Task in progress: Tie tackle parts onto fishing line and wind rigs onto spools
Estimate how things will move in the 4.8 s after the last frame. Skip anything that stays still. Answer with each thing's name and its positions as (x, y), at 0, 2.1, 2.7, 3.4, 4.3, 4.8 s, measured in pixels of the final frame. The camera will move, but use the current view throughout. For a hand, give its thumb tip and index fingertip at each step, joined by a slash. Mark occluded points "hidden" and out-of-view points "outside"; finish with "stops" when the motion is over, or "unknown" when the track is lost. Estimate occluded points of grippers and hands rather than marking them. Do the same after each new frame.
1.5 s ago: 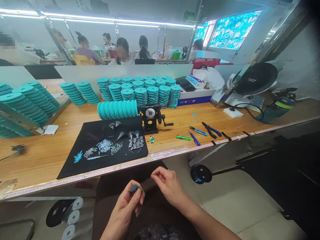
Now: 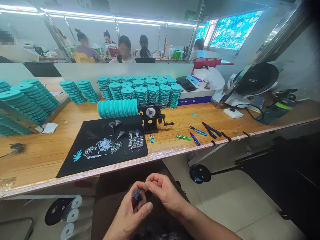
bunch of dark grey stopper beads on wires: (136, 195) hidden (129, 197) (132, 196) stops
right hand: (146, 183)/(147, 188) (150, 180)/(149, 182) (144, 187)/(142, 191) (141, 194)/(140, 195) (145, 187)/(146, 192) (146, 186)/(148, 192)

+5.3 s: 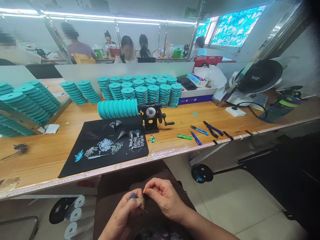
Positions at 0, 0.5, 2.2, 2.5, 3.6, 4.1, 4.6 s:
bunch of dark grey stopper beads on wires: (133, 197) (137, 196) hidden (121, 197) (117, 123) (124, 124) (124, 124)
bunch of blue-black beads on wires: (131, 134) (131, 134) (131, 134) (131, 134) (131, 134) (131, 132) (126, 131)
right hand: (145, 189)/(144, 195) (143, 195)/(143, 199) (168, 170)/(161, 186) (153, 193)/(145, 188) unknown

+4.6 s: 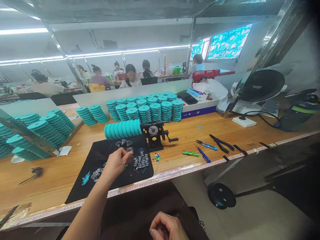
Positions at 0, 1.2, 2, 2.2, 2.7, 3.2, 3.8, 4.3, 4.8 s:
bunch of blue-black beads on wires: (129, 151) (135, 219) (135, 223) (135, 222) (137, 220) stops
left hand: (132, 152)/(127, 158) (147, 218)/(147, 229) (150, 221)/(147, 234) (150, 220)/(148, 234) (151, 220)/(149, 232) (151, 221)/(149, 233) stops
right hand: (153, 234)/(152, 237) (153, 215)/(153, 222) (153, 218)/(151, 223) (152, 219)/(152, 224) (151, 217)/(151, 223) (151, 219)/(150, 225) (155, 218)/(152, 225) (155, 218)/(151, 223) (154, 221)/(150, 227)

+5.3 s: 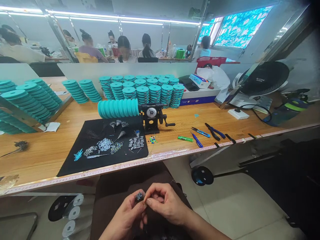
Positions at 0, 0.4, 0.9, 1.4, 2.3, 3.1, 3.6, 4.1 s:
bunch of blue-black beads on wires: (139, 197) (132, 198) (130, 194) (127, 202) (125, 201) (125, 196) (124, 193) (123, 149)
left hand: (150, 198)/(147, 204) (146, 191)/(144, 196) (145, 190)/(140, 201) (144, 197)/(144, 203) (147, 202)/(143, 207) unknown
right hand: (148, 201)/(146, 203) (148, 188)/(149, 193) (148, 187)/(148, 192) (146, 191)/(145, 194) (150, 208)/(150, 203) (167, 178)/(162, 192) (146, 196)/(145, 197) (154, 187)/(158, 192)

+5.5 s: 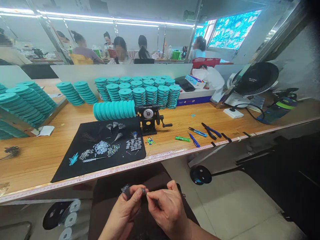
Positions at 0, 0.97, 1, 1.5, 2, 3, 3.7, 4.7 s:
left hand: (142, 189)/(145, 190) (143, 191)/(144, 190) (143, 191)/(144, 190) (144, 192)/(144, 191) (143, 191)/(143, 188) (143, 190)/(143, 191) (146, 191)/(144, 198) (142, 190)/(144, 189)
right hand: (152, 193)/(150, 201) (155, 195)/(151, 203) (154, 194)/(151, 203) (154, 196)/(152, 202) (154, 198)/(152, 203) (155, 197)/(152, 201) (149, 195)/(145, 193) (151, 187)/(150, 187)

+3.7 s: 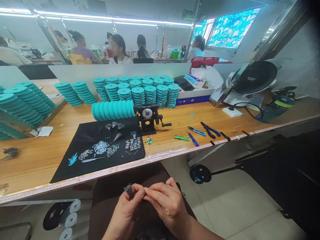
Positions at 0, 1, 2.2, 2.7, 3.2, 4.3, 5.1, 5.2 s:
bunch of blue-black beads on wires: (129, 189) (127, 189) hidden (139, 200) (127, 190) (128, 194) (130, 190) (130, 191)
left hand: (145, 190)/(144, 197) (142, 189)/(143, 189) (130, 174)/(133, 166) (149, 197)/(149, 201) (139, 186)/(141, 193) (142, 188)/(145, 194) (145, 187)/(144, 200) (145, 187)/(144, 202)
right hand: (148, 194)/(144, 192) (151, 186)/(149, 186) unknown

